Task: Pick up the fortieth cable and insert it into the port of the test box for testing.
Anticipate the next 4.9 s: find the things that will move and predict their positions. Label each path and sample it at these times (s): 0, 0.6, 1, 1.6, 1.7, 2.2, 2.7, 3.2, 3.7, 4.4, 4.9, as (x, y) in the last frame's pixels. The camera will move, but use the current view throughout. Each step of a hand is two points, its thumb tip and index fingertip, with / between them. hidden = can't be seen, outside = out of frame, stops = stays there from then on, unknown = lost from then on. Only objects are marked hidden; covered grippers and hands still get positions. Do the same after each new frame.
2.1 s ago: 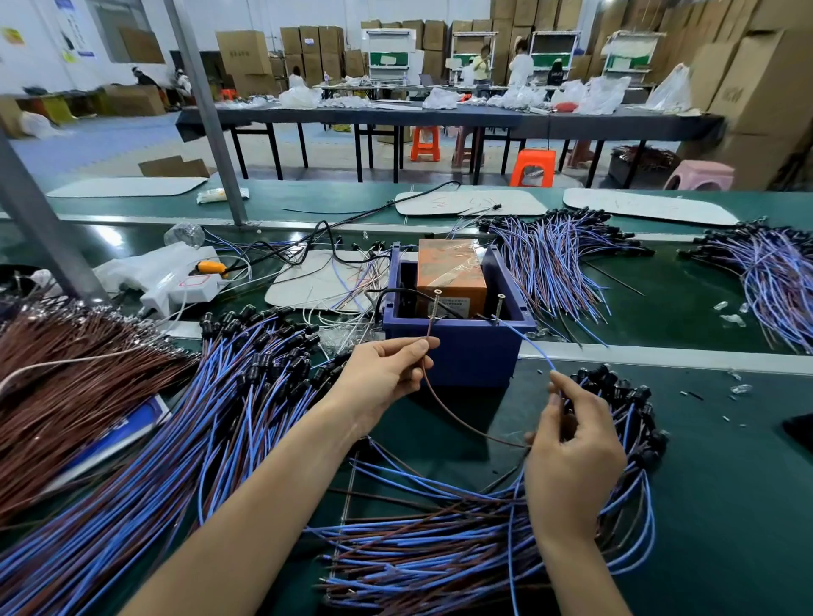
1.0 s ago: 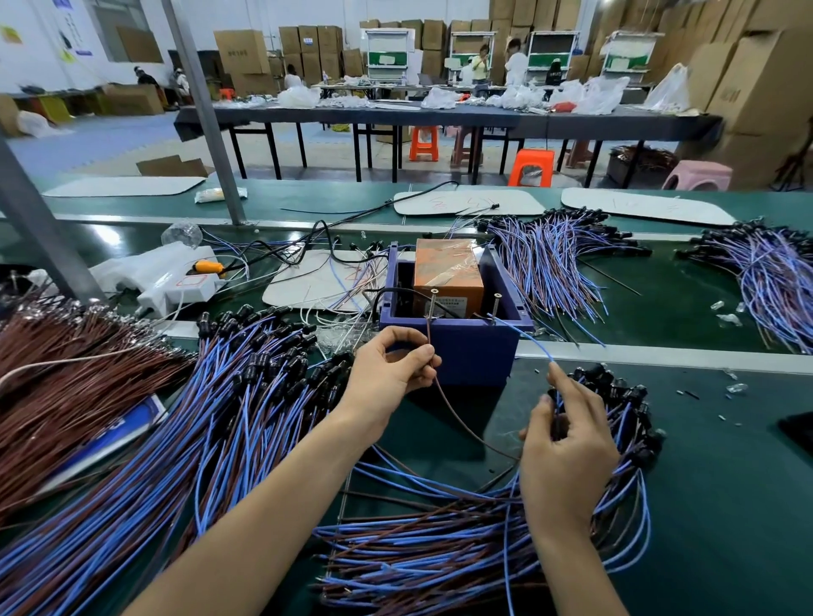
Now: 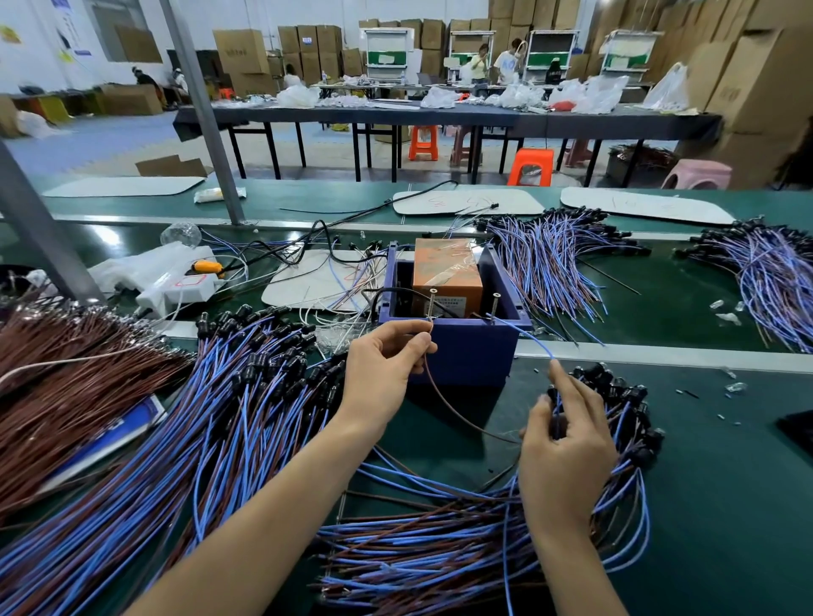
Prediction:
blue and brown cable with black socket: (518, 442) (518, 435) (518, 437) (535, 445) (543, 441) (536, 442) (532, 446) (534, 438) (538, 433) (537, 433) (535, 416)
left hand: (425, 334)/(433, 326) (421, 328)/(430, 320) (421, 331)/(430, 322) (421, 341)/(423, 325) (418, 341)/(420, 321) (421, 341)/(425, 319) (424, 345)/(429, 323) (420, 343)/(426, 320) (417, 343)/(427, 321) (416, 339)/(426, 325) (423, 306)/(427, 313)
right hand: (545, 399)/(554, 361) (544, 400)/(556, 362) (544, 399)/(555, 363) (552, 386)/(552, 383) (568, 384)/(575, 366) (547, 389)/(542, 365) (534, 390)/(528, 372) (515, 329)/(508, 313) (509, 309)/(500, 318) (499, 309)/(496, 311) (500, 309)/(506, 312)

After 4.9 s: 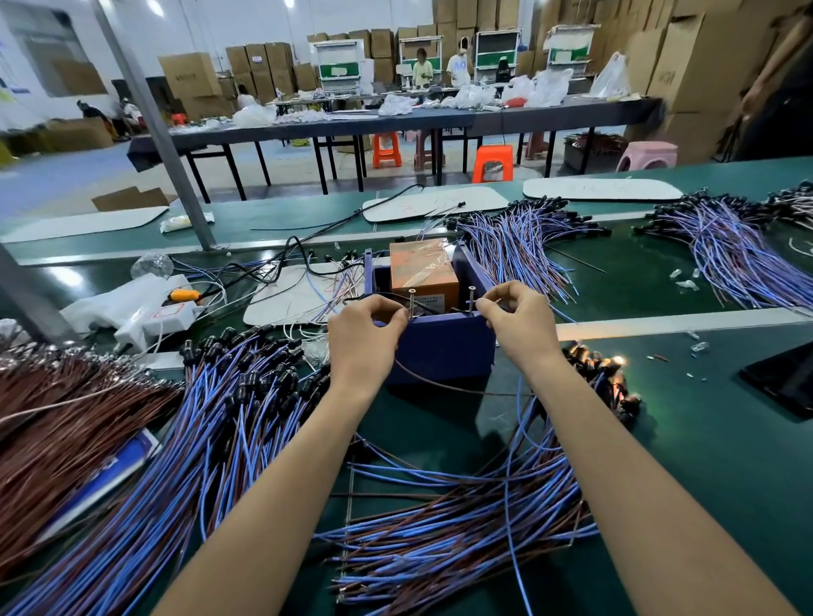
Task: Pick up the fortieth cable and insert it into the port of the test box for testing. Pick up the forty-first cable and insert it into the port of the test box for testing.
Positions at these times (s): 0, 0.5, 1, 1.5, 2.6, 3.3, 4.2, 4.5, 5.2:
blue and brown cable with black socket: (521, 396) (530, 417) (519, 435) hidden hidden hidden hidden hidden hidden
blue and brown cable with black socket: hidden hidden hidden (387, 468) (531, 413) (515, 390) (532, 388) (532, 390) (531, 396)
left hand: (404, 307)/(409, 312) (425, 395)/(432, 400) (347, 436)/(362, 415) (363, 446)/(352, 435) (427, 397)/(431, 403) (423, 341)/(430, 342) (415, 335)/(407, 334) (411, 333)/(411, 336) (421, 348)/(422, 331)
right hand: (477, 301)/(483, 303) (458, 341)/(452, 356) (414, 495)/(407, 481) (412, 470)/(425, 487) (603, 369)/(587, 365) (471, 373)/(471, 352) (512, 332)/(504, 328) (519, 330)/(505, 318) (529, 331)/(504, 317)

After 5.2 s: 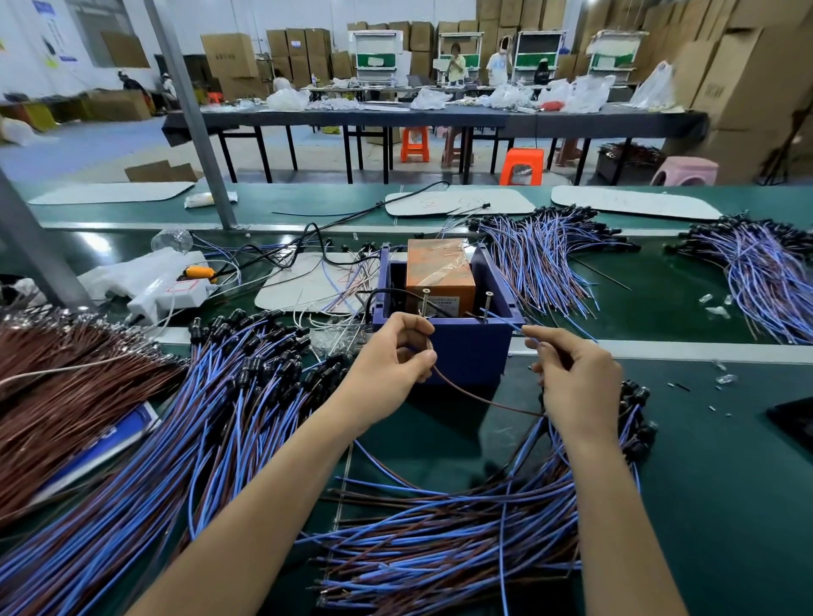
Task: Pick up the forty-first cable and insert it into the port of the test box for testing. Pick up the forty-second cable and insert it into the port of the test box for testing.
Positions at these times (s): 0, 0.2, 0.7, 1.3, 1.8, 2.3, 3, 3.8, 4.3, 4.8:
blue and brown cable with black socket: hidden hidden hidden hidden (303, 467) (341, 470) (527, 431) (501, 399) (504, 407) (507, 407)
left hand: (430, 351)/(433, 334) (432, 354)/(435, 337) (434, 360)/(443, 342) (367, 284)/(368, 284) (347, 415)/(341, 387) (428, 380)/(431, 354) (408, 369)/(412, 369) (417, 330)/(426, 322) (432, 350)/(429, 340) (431, 358)/(437, 334)
right hand: (545, 345)/(520, 328) (544, 346)/(521, 332) (540, 347)/(525, 323) (535, 356)/(516, 404) (432, 392)/(432, 433) (422, 395)/(392, 388) (610, 383)/(617, 346) (460, 359)/(442, 346) (515, 362)/(494, 348) (518, 359)/(503, 344)

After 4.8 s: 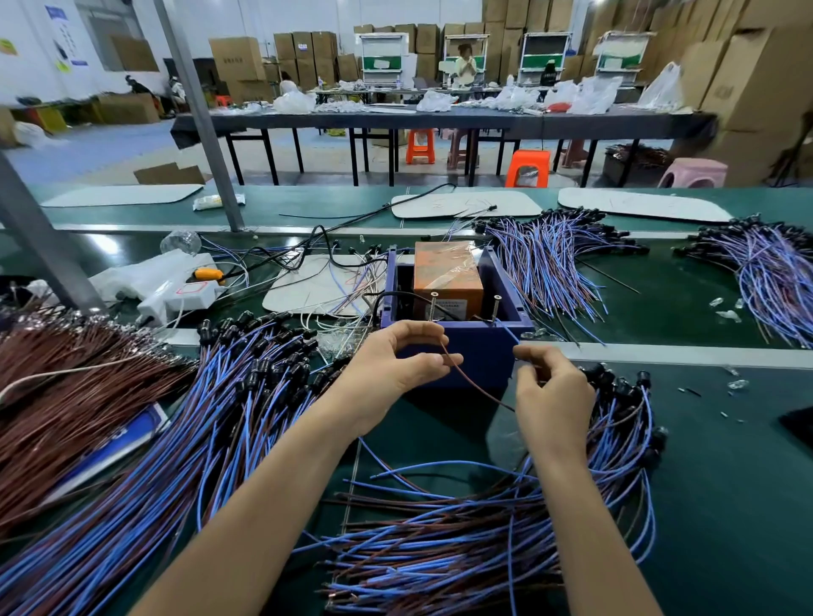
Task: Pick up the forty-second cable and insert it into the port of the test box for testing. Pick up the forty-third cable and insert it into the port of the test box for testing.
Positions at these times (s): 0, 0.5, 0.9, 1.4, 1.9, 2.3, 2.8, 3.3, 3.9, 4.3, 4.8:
blue and brown cable with black socket: (516, 411) (517, 411) (521, 463) hidden hidden hidden hidden hidden hidden hidden hidden
blue and brown cable with black socket: hidden hidden hidden hidden hidden (309, 480) (343, 463) (529, 398) (513, 394) (508, 406) (500, 418)
left hand: (439, 362)/(445, 338) (441, 367)/(451, 337) (345, 360)/(370, 364) (346, 433)/(362, 430) (376, 383)/(383, 386) (359, 421)/(364, 405) (431, 375)/(434, 334) (394, 371)/(400, 381) (427, 332)/(433, 328) (424, 326)/(414, 321) (437, 353)/(436, 342)
right hand: (526, 363)/(511, 348) (524, 363)/(507, 351) (453, 427)/(434, 441) (373, 464)/(354, 461) (414, 404)/(384, 397) (369, 497)/(355, 501) (410, 392)/(387, 384) (637, 384)/(631, 345) (444, 366)/(434, 357) (470, 352)/(458, 346) (509, 358)/(496, 354)

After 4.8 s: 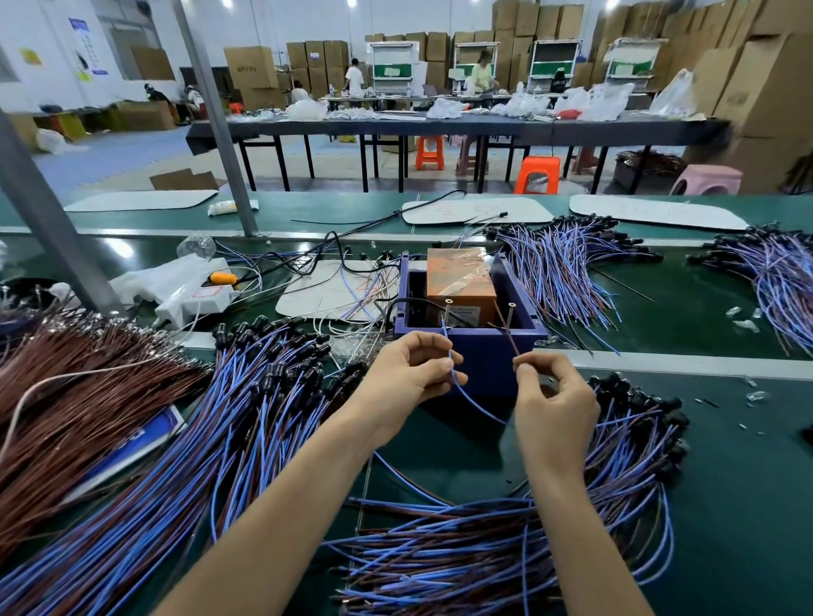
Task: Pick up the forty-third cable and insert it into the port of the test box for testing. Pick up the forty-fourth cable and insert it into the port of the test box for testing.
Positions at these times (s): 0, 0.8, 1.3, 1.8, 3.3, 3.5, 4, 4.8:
blue and brown cable with black socket: (514, 427) (530, 434) (528, 498) hidden hidden hidden hidden hidden
blue and brown cable with black socket: hidden hidden hidden (322, 477) (536, 453) (548, 430) (534, 430) (524, 442)
left hand: (451, 361)/(451, 349) (451, 363)/(454, 353) (375, 322)/(380, 327) (379, 422)/(382, 395) (397, 392)/(403, 383) (435, 369)/(440, 365) (463, 333)/(473, 335) (447, 333)/(466, 337)
right hand: (523, 366)/(510, 362) (553, 370)/(542, 375) (441, 461)/(425, 480) (393, 498)/(374, 509) (628, 422)/(629, 402) (592, 393)/(598, 395) (484, 361)/(474, 361) (519, 360)/(504, 378)

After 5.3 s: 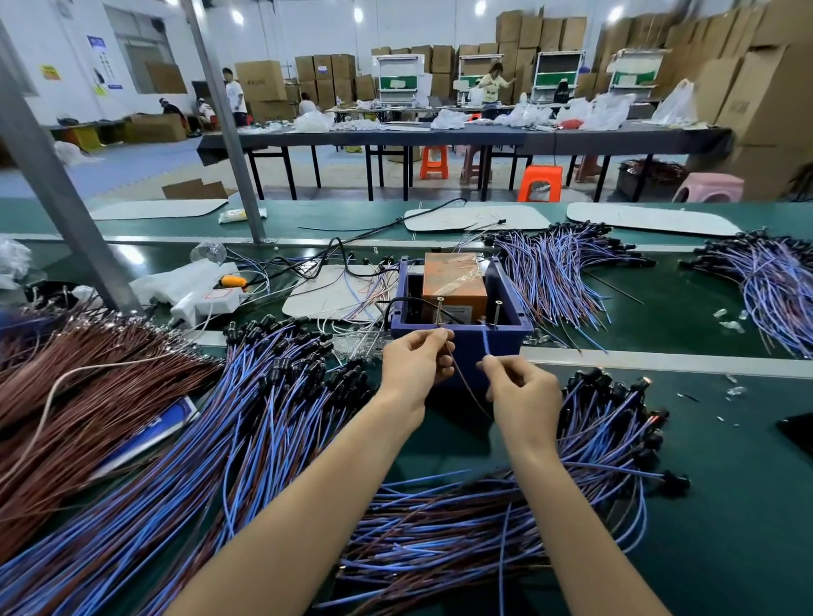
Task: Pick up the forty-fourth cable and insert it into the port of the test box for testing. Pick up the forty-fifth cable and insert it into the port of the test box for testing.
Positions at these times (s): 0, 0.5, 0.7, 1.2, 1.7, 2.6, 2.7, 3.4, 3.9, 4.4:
blue and brown cable with black socket: (511, 432) (523, 470) hidden hidden hidden hidden hidden hidden hidden hidden
blue and brown cable with black socket: hidden hidden hidden (308, 469) (337, 469) (480, 391) (503, 397) (510, 431) (508, 446) (515, 442)
left hand: (444, 332)/(456, 336) (350, 461)/(368, 448) (339, 471)/(352, 477) (374, 389)/(387, 355) (410, 396)/(424, 362) (434, 420)/(443, 387) (448, 441)/(467, 427) (446, 377)/(451, 375) (455, 339)/(459, 343) (453, 339)/(459, 344)
right hand: (484, 354)/(475, 369) (405, 475)/(420, 488) (386, 492)/(375, 482) (381, 467)/(379, 476) (438, 423)/(428, 420) (592, 346)/(582, 350) (617, 335)/(603, 337) (475, 374)/(476, 340) (483, 359)/(483, 354) (515, 362)/(510, 348)

